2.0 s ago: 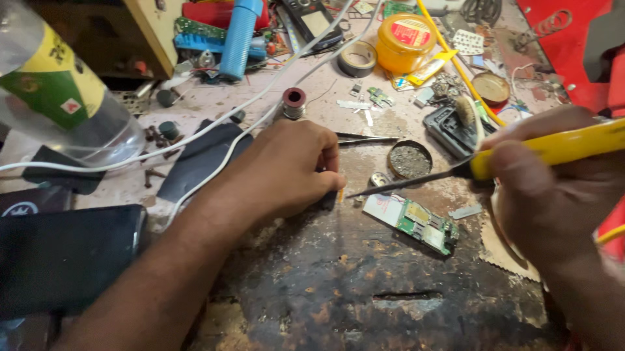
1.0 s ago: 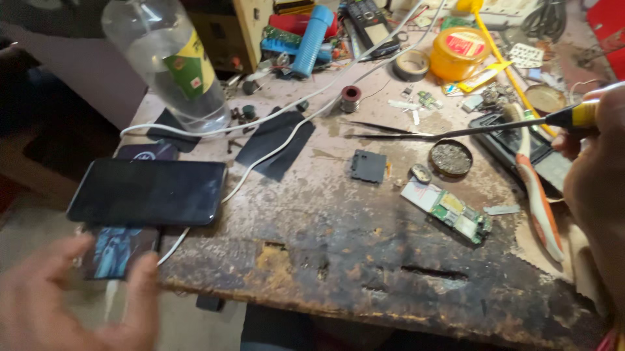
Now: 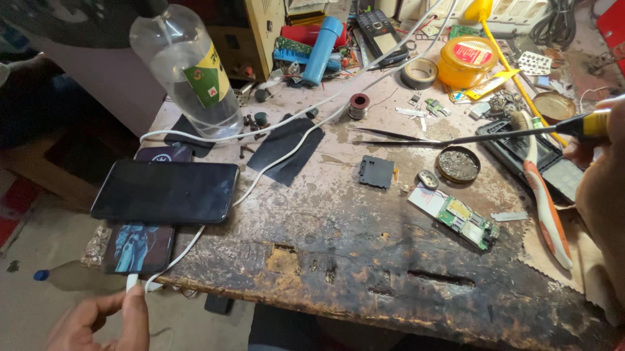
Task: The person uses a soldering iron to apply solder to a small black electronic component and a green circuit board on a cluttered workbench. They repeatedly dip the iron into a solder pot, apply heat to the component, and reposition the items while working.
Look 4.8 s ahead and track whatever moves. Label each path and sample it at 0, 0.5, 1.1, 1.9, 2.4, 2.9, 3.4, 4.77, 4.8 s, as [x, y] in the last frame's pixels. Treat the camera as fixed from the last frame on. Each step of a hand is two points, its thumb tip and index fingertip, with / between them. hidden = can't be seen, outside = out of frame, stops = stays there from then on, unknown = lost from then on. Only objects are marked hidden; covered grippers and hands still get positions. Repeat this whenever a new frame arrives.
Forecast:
yellow soldering iron: [588, 126] [595, 124] [600, 125] [600, 127] [600, 126] [598, 127] [602, 125] stops
left hand: [137, 291]/[120, 301] [163, 290]/[140, 267] [126, 311]/[145, 281] [127, 307]/[142, 286] [138, 312]/[147, 288] [137, 309]/[148, 284] [124, 324]/[128, 278] [141, 304]/[124, 270] [138, 305]/[124, 269]
right hand: [600, 127]/[583, 138] [604, 128]/[588, 138] [604, 128]/[587, 139] [603, 129]/[588, 139] [602, 131]/[587, 142] [603, 130]/[587, 139] [603, 129]/[587, 138] [610, 125]/[595, 135] [610, 126]/[595, 135]

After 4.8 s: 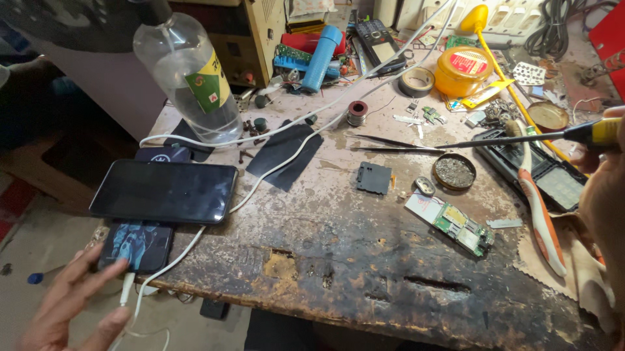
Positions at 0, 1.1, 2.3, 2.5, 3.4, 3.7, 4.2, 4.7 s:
yellow soldering iron: [599, 132] [570, 141] outside [604, 151] [585, 162] [622, 166] [576, 180] [567, 180]
small black component with orange flex cable: [374, 178] [377, 176] [354, 151] [361, 163] [366, 175] stops
left hand: [133, 310]/[120, 273] [381, 194]/[374, 169] [383, 152]/[381, 146] [387, 164]/[386, 160] [388, 177]/[392, 172] stops
right hand: [603, 135]/[588, 144] [607, 122]/[594, 141] outside outside [600, 153]/[612, 163] outside [616, 165]/[598, 173] [602, 171]/[590, 174]

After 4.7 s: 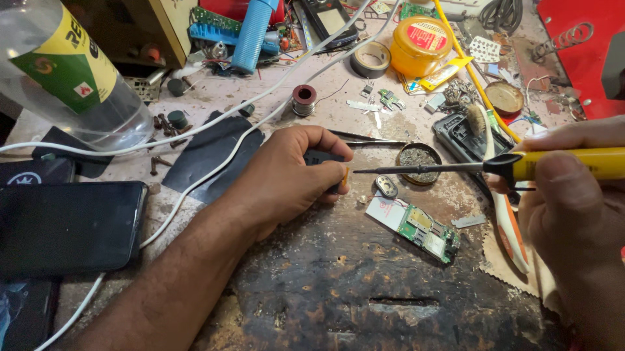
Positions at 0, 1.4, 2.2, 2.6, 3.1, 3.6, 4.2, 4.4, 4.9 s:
left hand: [346, 171]/[347, 163] [351, 172]/[355, 152] [350, 172]/[356, 155] [350, 172]/[354, 154] [350, 170]/[354, 152] [342, 168]/[347, 147] [348, 171]/[352, 152] stops
right hand: [559, 159]/[542, 158] [575, 147]/[553, 155] [570, 142]/[547, 152] [573, 144]/[550, 158] [567, 157]/[546, 162] [570, 151]/[551, 152] stops

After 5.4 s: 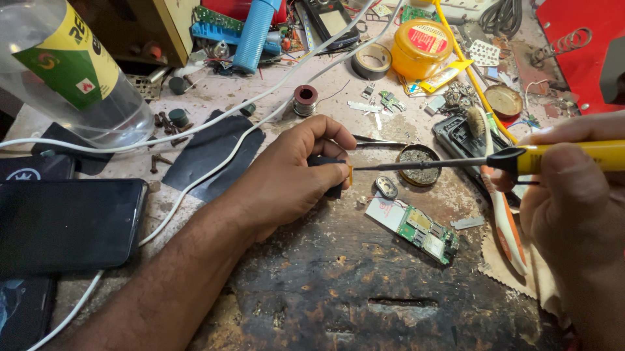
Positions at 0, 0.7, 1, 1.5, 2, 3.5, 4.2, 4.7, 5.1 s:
yellow soldering iron: [524, 160] [527, 161] [524, 163] [524, 168] [607, 141] [569, 153] [537, 157] [547, 169] [552, 163]
left hand: [346, 172]/[351, 152] [345, 173]/[351, 152] [344, 173]/[350, 152] [346, 170]/[349, 151] [344, 167]/[344, 145] [334, 152]/[333, 153] [331, 159]/[330, 169] [341, 160]/[339, 174] [342, 160]/[342, 165]
right hand: [565, 146]/[549, 149] [570, 142]/[552, 151] [567, 148]/[548, 153] [567, 151]/[547, 160] [617, 127]/[593, 137] [599, 141]/[595, 149] [571, 155]/[574, 157] [593, 166]/[575, 171] [593, 156]/[573, 159]

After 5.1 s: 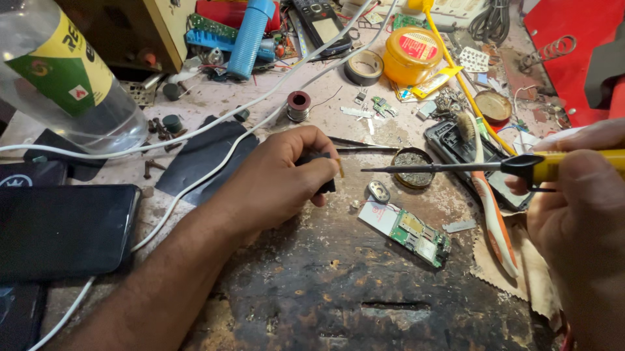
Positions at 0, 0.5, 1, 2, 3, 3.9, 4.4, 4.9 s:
yellow soldering iron: [541, 167] [470, 142] [457, 132] [459, 119] [460, 114] [465, 106] [473, 101] [475, 105]
small black component with orange flex cable: [321, 174] [349, 178] [360, 184] [332, 170] [297, 171] [300, 172] [300, 176] [323, 161]
left hand: [336, 165]/[336, 169] [376, 203]/[356, 163] [365, 215]/[375, 175] [338, 179]/[333, 182] [291, 291]/[286, 268] [293, 171]/[294, 151] [282, 164]/[293, 132] [320, 153]/[310, 119]
right hand: [580, 159]/[561, 163] [424, 186]/[444, 149] [399, 203]/[448, 143] [409, 173]/[444, 128] [420, 145]/[445, 118] [426, 140]/[443, 115] [433, 139]/[451, 111] [434, 139]/[456, 110]

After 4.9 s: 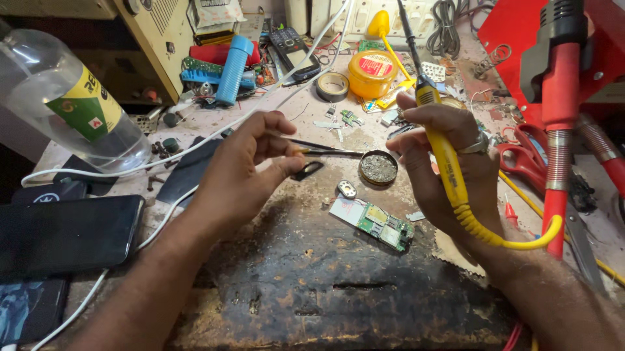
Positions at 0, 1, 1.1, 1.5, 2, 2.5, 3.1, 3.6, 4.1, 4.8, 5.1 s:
yellow soldering iron: [432, 109] [411, 120] [411, 119] [416, 115] [579, 95] [502, 147] [516, 144] [557, 141] [514, 164] [486, 154] [485, 153]
small black component with orange flex cable: [306, 170] [347, 180] [349, 183] [349, 193] [311, 180] [310, 179] [309, 180] [305, 178] [309, 180] stops
left hand: [304, 164]/[294, 135] [362, 190]/[363, 174] [356, 189]/[360, 177] [358, 169]/[361, 174] [327, 166]/[329, 174] [327, 164]/[325, 175] [326, 163]/[325, 174] [324, 160]/[321, 171] [329, 166]/[328, 175] stops
right hand: [402, 142]/[415, 115] [370, 179]/[400, 130] [371, 179]/[400, 130] [375, 173]/[407, 122] outside/[583, 99] [540, 123]/[527, 140] [556, 127]/[540, 143] [593, 134]/[554, 142] [572, 157]/[530, 163] [531, 145]/[512, 147] [532, 141]/[514, 144]

